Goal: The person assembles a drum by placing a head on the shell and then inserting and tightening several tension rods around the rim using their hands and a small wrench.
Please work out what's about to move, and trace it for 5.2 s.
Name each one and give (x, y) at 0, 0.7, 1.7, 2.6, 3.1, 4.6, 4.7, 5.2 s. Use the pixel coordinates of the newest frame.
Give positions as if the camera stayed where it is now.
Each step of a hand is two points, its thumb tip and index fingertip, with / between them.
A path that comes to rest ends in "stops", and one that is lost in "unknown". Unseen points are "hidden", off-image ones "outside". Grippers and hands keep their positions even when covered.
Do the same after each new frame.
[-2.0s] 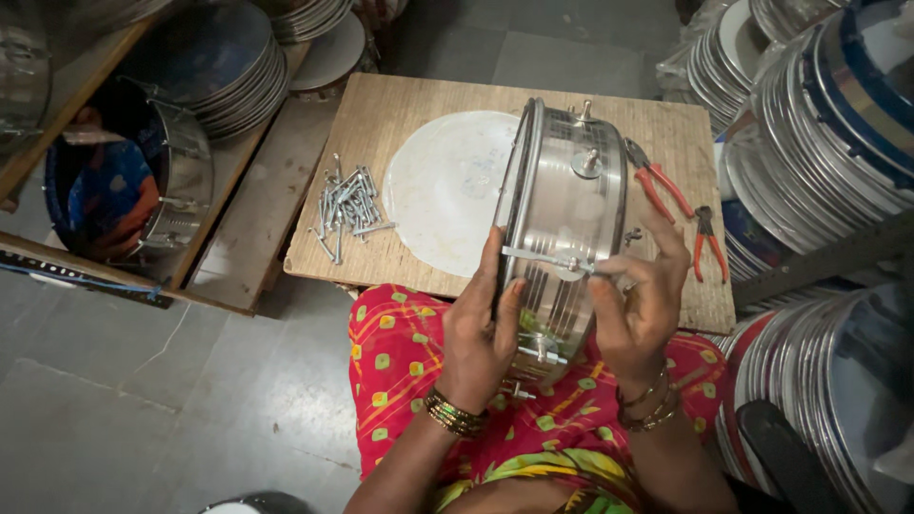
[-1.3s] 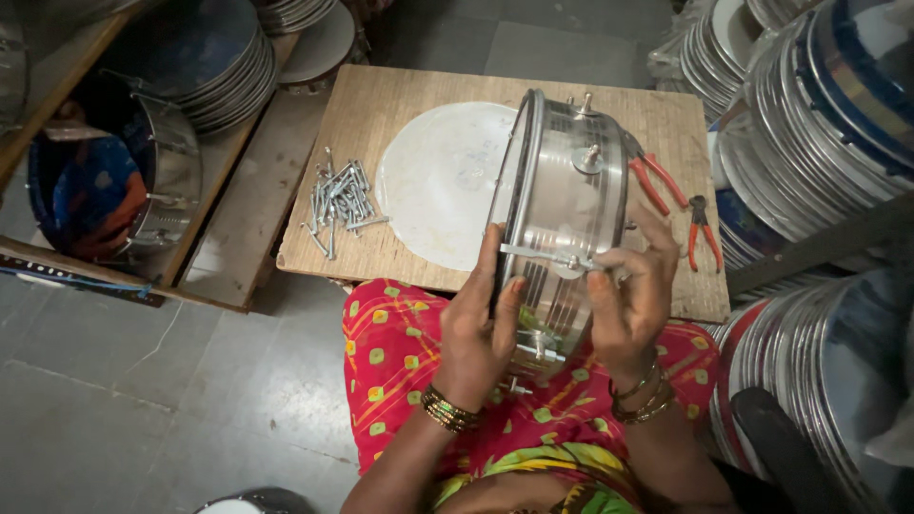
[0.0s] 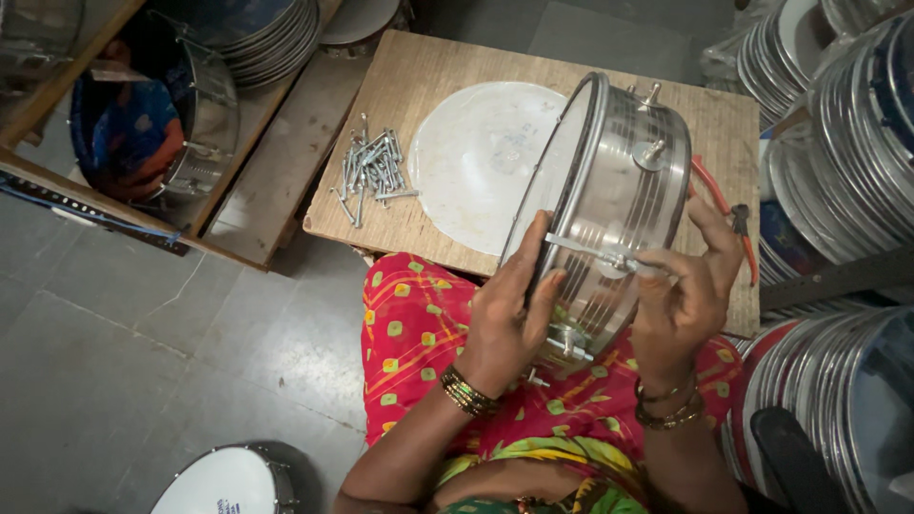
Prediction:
right hand: (639, 264)/(644, 253) (661, 270)/(652, 254) (698, 336)/(653, 259) (691, 314)/(649, 247) (636, 272)/(645, 255) (613, 274)/(631, 257) (610, 276)/(630, 262) (632, 263)/(637, 262)

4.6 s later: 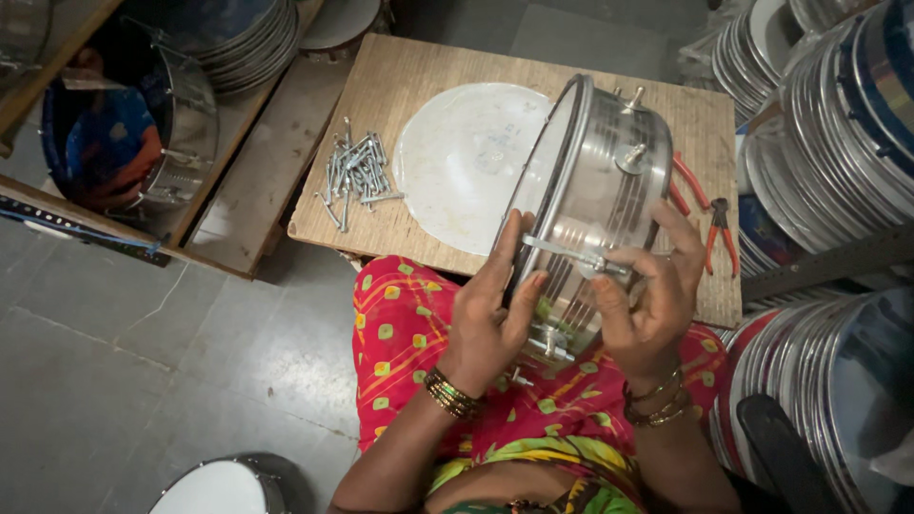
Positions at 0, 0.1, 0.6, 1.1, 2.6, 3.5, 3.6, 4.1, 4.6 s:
steel drum shell with head and rim: (588, 221) (589, 222) (589, 220) (587, 219) (590, 223) (565, 213) (571, 212) (572, 220) (534, 249)
hooked metal tension rod: (574, 256) (575, 254) (575, 254) (573, 256) (571, 267) (558, 252) (564, 250) (560, 266) (516, 349)
left hand: (540, 274)/(506, 208) (539, 275)/(506, 208) (543, 276)/(521, 212) (536, 276)/(515, 214) (527, 230)/(499, 155) (542, 142)/(513, 85) (549, 135)/(524, 80) (537, 151)/(513, 86) (521, 230)/(483, 153)
right hand: (597, 272)/(614, 255) (594, 275)/(614, 260) (616, 261)/(620, 260) (603, 271)/(611, 258) (604, 269)/(607, 263) (563, 342)/(574, 343) (565, 340)/(573, 339) (594, 360)/(599, 338) (585, 304)/(568, 307)

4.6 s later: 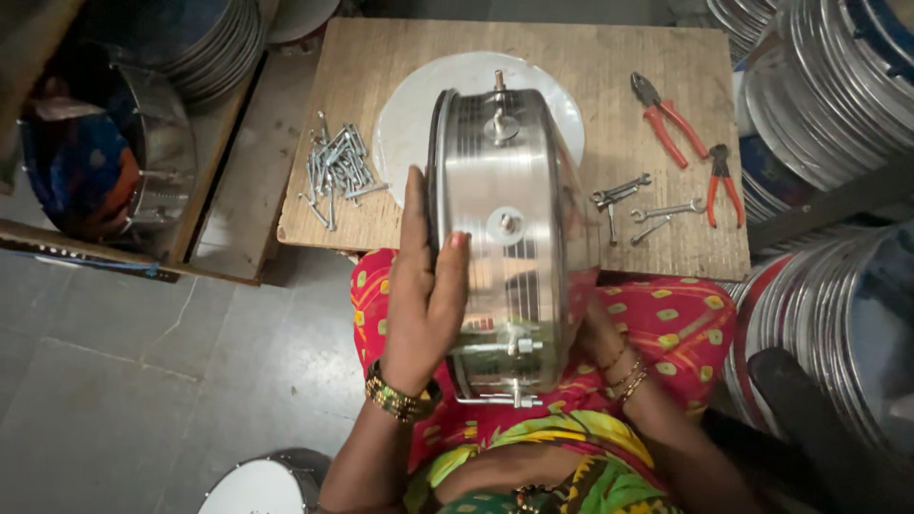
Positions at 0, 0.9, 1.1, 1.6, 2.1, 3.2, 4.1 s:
steel drum shell with head and rim: (507, 243) (483, 228) (488, 230) (502, 198) (505, 185) (500, 181) (504, 198)
hooked metal tension rod: (500, 347) (475, 391) (480, 388) (479, 355) (487, 337) (480, 313) (490, 319)
hooked metal tension rod: (650, 228) (650, 228) (650, 228) (646, 237) (643, 246) (669, 232) (549, 239)
left hand: (458, 239)/(409, 167) (434, 288)/(399, 226) (438, 294)/(403, 237) (435, 257)/(417, 208) (438, 228)/(418, 182) (446, 198)/(423, 143) (468, 205)/(437, 146)
right hand: (579, 287)/(564, 292) (565, 246)/(546, 261) (556, 240)/(537, 251) (597, 219)/(590, 208) (629, 247)/(640, 254) (693, 243)/(698, 233) (564, 237)/(578, 216)

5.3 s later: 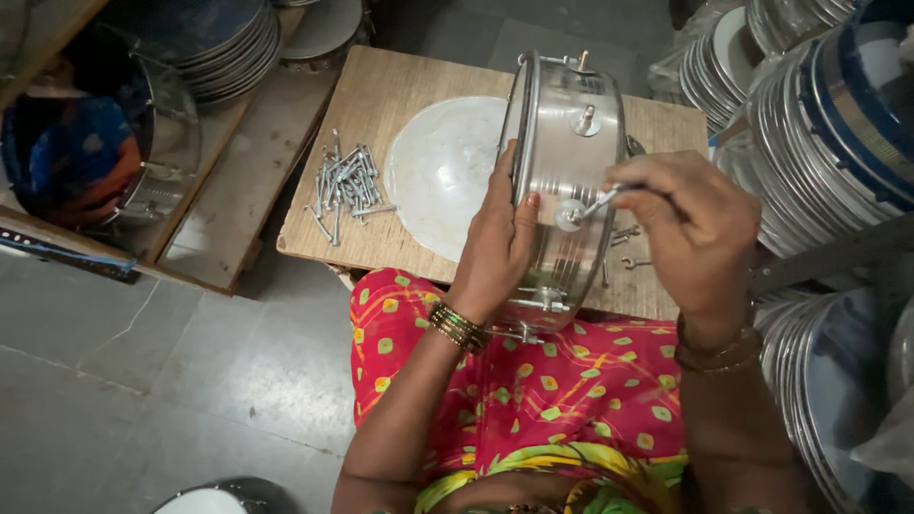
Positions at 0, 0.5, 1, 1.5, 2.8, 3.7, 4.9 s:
steel drum shell with head and rim: (564, 196) (565, 187) (568, 188) (564, 192) (575, 183) (584, 177) (582, 178)
hooked metal tension rod: (603, 200) (607, 206) (555, 211) (557, 203) (566, 221) stops
left hand: (531, 197)/(507, 136) (566, 199)/(511, 120) (594, 244)/(514, 137) (568, 224)/(510, 150) (533, 204)/(512, 155) (556, 209)/(516, 151) (523, 242)/(505, 196)
right hand: (619, 185)/(619, 170) (632, 205)/(646, 197) (588, 214)/(599, 203) (589, 212)/(596, 204) (594, 232)/(604, 215) (599, 244)/(607, 230) (608, 241)/(613, 224)

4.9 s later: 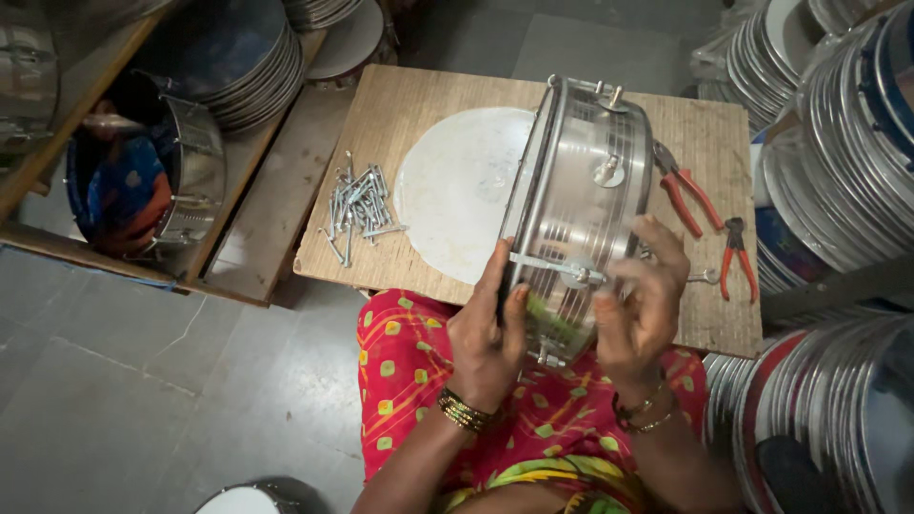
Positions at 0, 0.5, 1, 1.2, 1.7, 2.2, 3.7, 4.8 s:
steel drum shell with head and rim: (577, 221) (567, 223) (562, 221) (560, 223) (559, 220) (555, 221) (552, 229) (571, 224)
hooked metal tension rod: (546, 360) (545, 357) (539, 358) (539, 359) (540, 357) (538, 360) (504, 372) (528, 361)
hooked metal tension rod: (557, 267) (548, 264) (545, 268) (545, 269) (539, 266) (536, 268) (512, 304) (533, 314)
hooked metal tension rod: hidden hidden hidden hidden hidden hidden (642, 280) (625, 275)
left hand: (519, 286)/(497, 241) (517, 287)/(491, 240) (513, 292)/(484, 247) (514, 290)/(484, 247) (511, 292)/(480, 247) (512, 293)/(478, 249) (508, 199)/(490, 156) (523, 201)/(508, 166)
right hand: (604, 291)/(611, 269) (582, 277)/(595, 266) (582, 272)/(588, 263) (577, 279)/(587, 266) (578, 268)/(582, 262) (574, 272)/(578, 265) (529, 312)/(537, 300) (627, 293)/(635, 289)

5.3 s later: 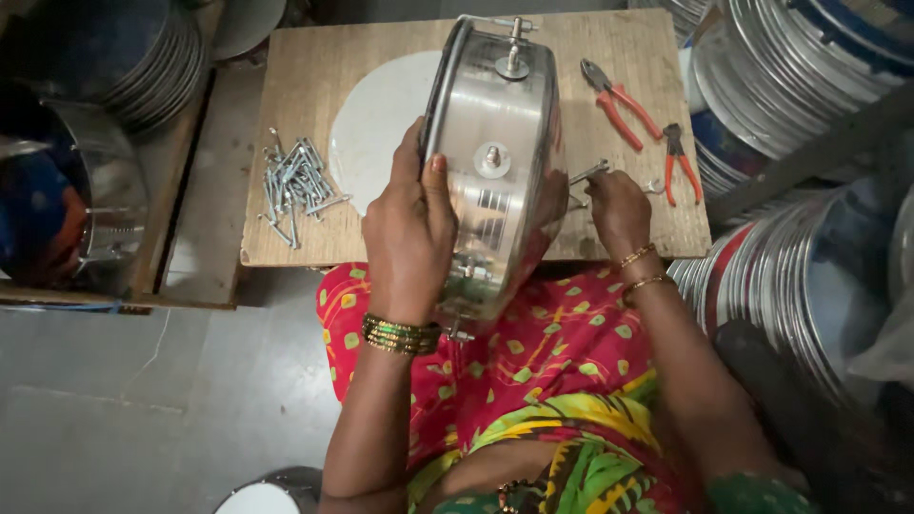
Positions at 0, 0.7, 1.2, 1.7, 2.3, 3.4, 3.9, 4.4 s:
steel drum shell with head and rim: (493, 174) (486, 190) (486, 194) (488, 198) (501, 198) (487, 194) (482, 200) (484, 201)
hooked metal tension rod: (468, 271) (469, 279) (472, 282) (477, 286) (485, 292) (475, 292) (474, 295) (481, 299)
hooked metal tension rod: (581, 201) (518, 167) (486, 164) (463, 160) (528, 144) (492, 176) (486, 175) (479, 178)
left hand: (436, 156)/(422, 115) (439, 168)/(424, 133) (441, 171)/(425, 135) (445, 175)/(428, 136) (463, 181)/(444, 139) (442, 183)/(420, 136) (436, 183)/(417, 141) (442, 193)/(415, 150)
right hand: (591, 185)/(591, 177) (551, 140)/(549, 109) (485, 140)/(479, 104) (450, 138)/(449, 109) (549, 113)/(542, 85) (532, 185)/(549, 168) (525, 189)/(539, 176) (509, 183)/(523, 175)

